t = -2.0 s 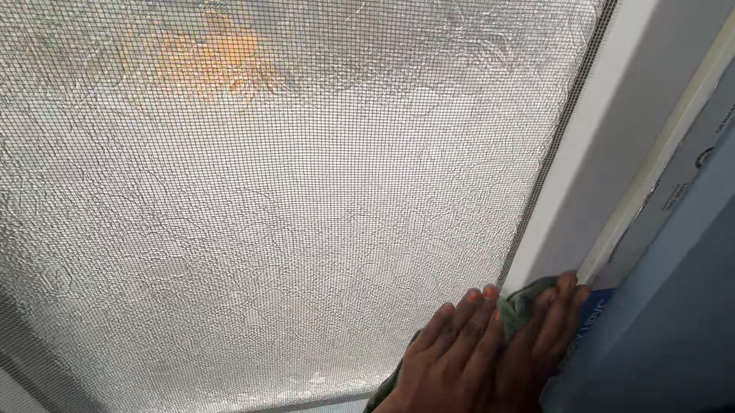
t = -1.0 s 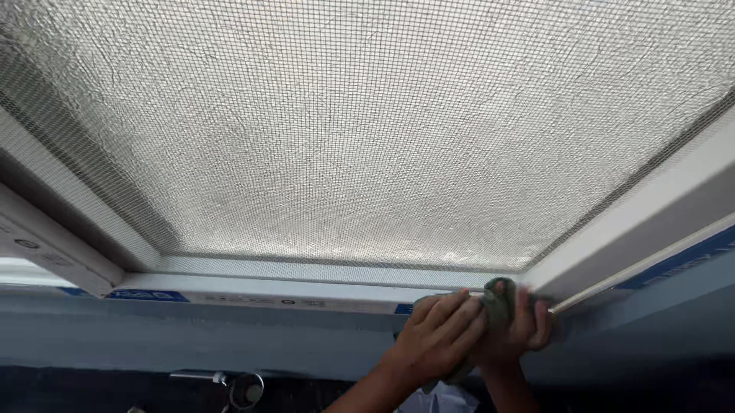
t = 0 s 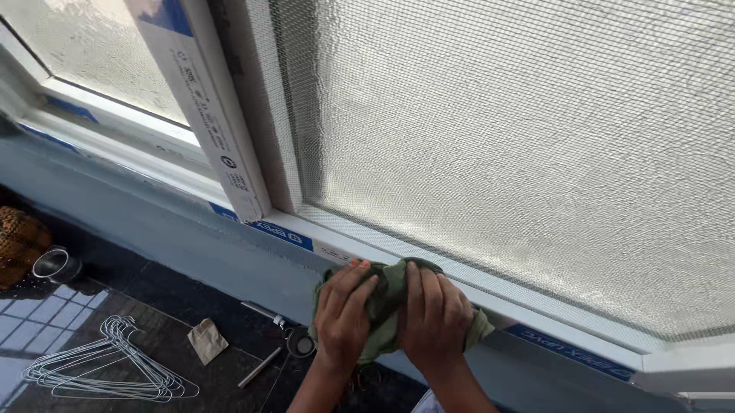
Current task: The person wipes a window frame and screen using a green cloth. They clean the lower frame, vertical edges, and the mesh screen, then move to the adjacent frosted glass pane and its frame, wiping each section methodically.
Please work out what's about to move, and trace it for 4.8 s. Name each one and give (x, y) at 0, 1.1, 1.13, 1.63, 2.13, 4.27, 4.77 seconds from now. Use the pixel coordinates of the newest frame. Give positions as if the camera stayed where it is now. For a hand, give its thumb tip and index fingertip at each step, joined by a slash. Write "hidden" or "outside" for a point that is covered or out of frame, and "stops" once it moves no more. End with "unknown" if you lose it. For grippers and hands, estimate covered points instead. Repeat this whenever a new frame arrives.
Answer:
green cloth: (388, 304) (233, 226) (227, 228) (228, 219) (131, 64) hidden outside
left hand: (363, 289)/(370, 276) (217, 207)/(198, 183) (226, 202)/(204, 179) (232, 187)/(242, 176) outside unknown
right hand: (406, 293)/(414, 264) (276, 251)/(268, 227) (277, 252)/(270, 229) (269, 221)/(256, 200) (204, 33)/(192, 3) unknown

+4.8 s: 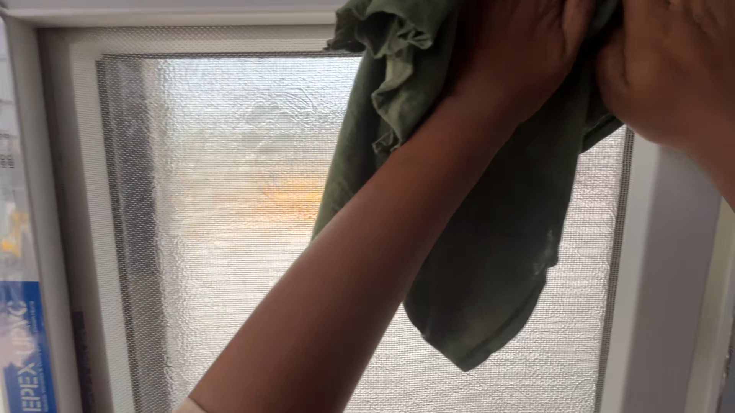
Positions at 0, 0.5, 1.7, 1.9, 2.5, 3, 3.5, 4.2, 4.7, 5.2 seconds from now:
green cloth: (488, 195) (546, 221) outside outside outside outside outside outside outside outside
right hand: (636, 43)/(637, 29) (680, 93)/(693, 88) outside outside outside outside outside outside outside outside

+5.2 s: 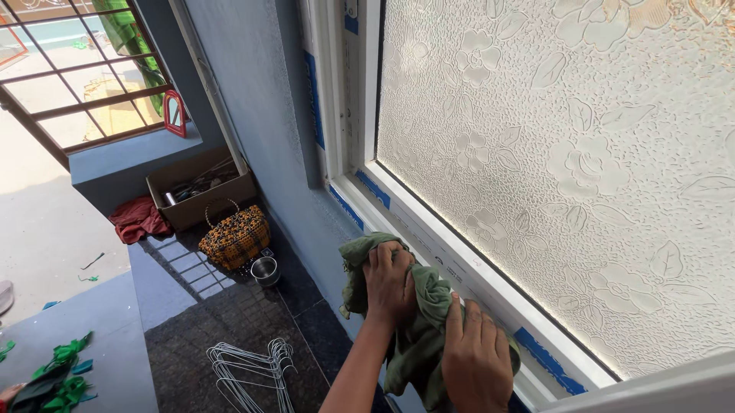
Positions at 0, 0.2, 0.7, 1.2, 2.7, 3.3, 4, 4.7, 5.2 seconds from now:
green cloth: (423, 310) (422, 306) (423, 295) (419, 287) (416, 286) (413, 282) (333, 221) (345, 241) (421, 325)
left hand: (419, 268)/(410, 261) (416, 264)/(409, 261) (419, 263)/(411, 261) (416, 254)/(405, 256) (418, 249)/(408, 256) (407, 261)/(403, 248) (337, 190)/(337, 187) (359, 213)/(355, 213) (432, 305)/(428, 296)
right hand: (459, 321)/(462, 294) (458, 316)/(461, 291) (455, 308)/(459, 295) (455, 317)/(461, 304) (451, 305)/(452, 288) (441, 312)/(457, 290) (341, 222)/(354, 207) (351, 229)/(363, 219) (433, 322)/(451, 313)

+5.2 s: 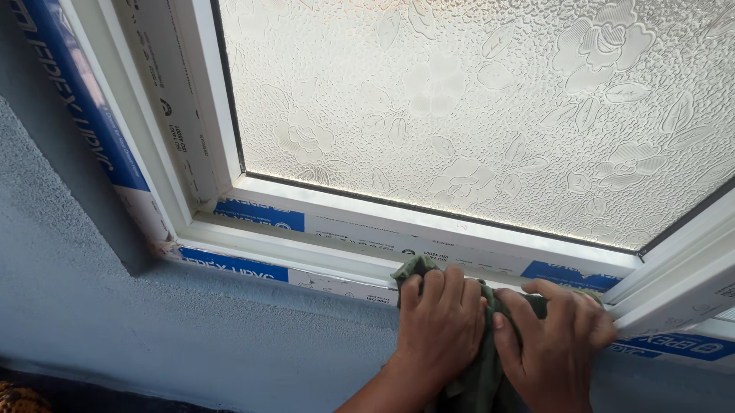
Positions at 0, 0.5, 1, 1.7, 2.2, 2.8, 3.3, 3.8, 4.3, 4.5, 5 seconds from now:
green cloth: (488, 333) (311, 313) (251, 305) (337, 328) (475, 346) (360, 327) (445, 302) (306, 281) (367, 288) (455, 298) (557, 333)
left hand: (480, 301)/(465, 294) (271, 274)/(269, 253) (196, 249)/(209, 229) (347, 257)/(330, 250) (479, 294)/(465, 271) (344, 255)/(349, 239) (441, 238)/(451, 207) (289, 213)/(273, 175) (353, 235)/(348, 191) (445, 255)/(451, 210) (554, 281)/(575, 235)
right hand: (498, 318)/(508, 293) (344, 299)/(368, 257) (298, 267)/(283, 240) (378, 279)/(377, 247) (503, 301)/(504, 270) (393, 296)/(367, 266) (468, 263)/(482, 215) (325, 237)/(316, 189) (393, 245)/(387, 204) (492, 266)/(500, 231) (593, 277)/(618, 253)

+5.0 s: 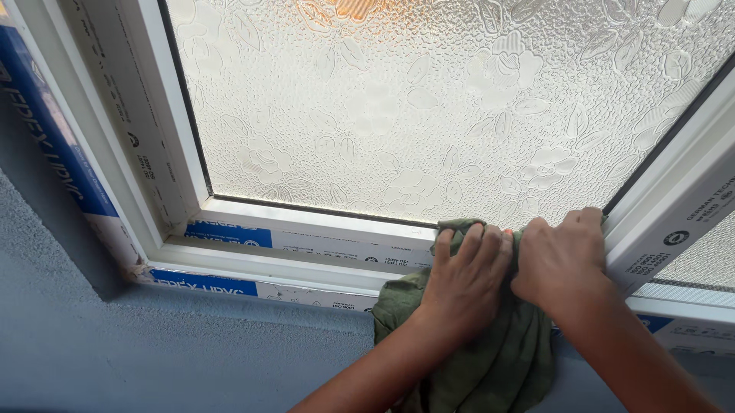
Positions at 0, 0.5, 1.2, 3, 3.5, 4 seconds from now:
green cloth: (500, 321) (402, 298) (296, 282) outside outside (239, 62)
left hand: (493, 275)/(505, 232) (365, 254)/(370, 211) (285, 237)/(257, 202) outside outside (142, 16)/outside
right hand: (528, 268)/(546, 246) (434, 262)/(441, 236) (310, 261)/(298, 220) unknown

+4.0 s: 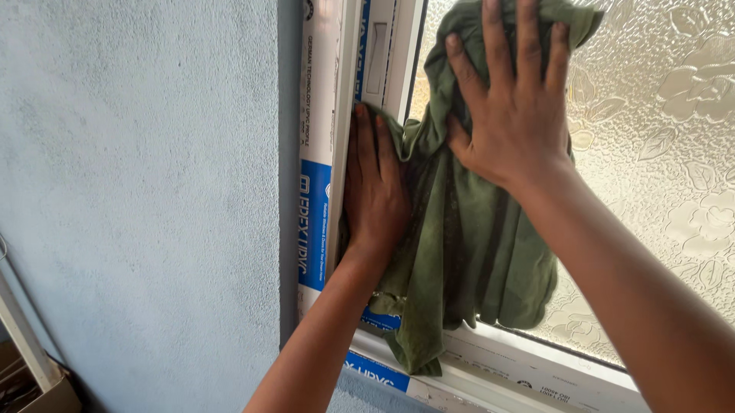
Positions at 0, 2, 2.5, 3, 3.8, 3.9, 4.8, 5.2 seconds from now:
green cloth: (459, 195) hidden (512, 85) (514, 151) outside outside outside outside

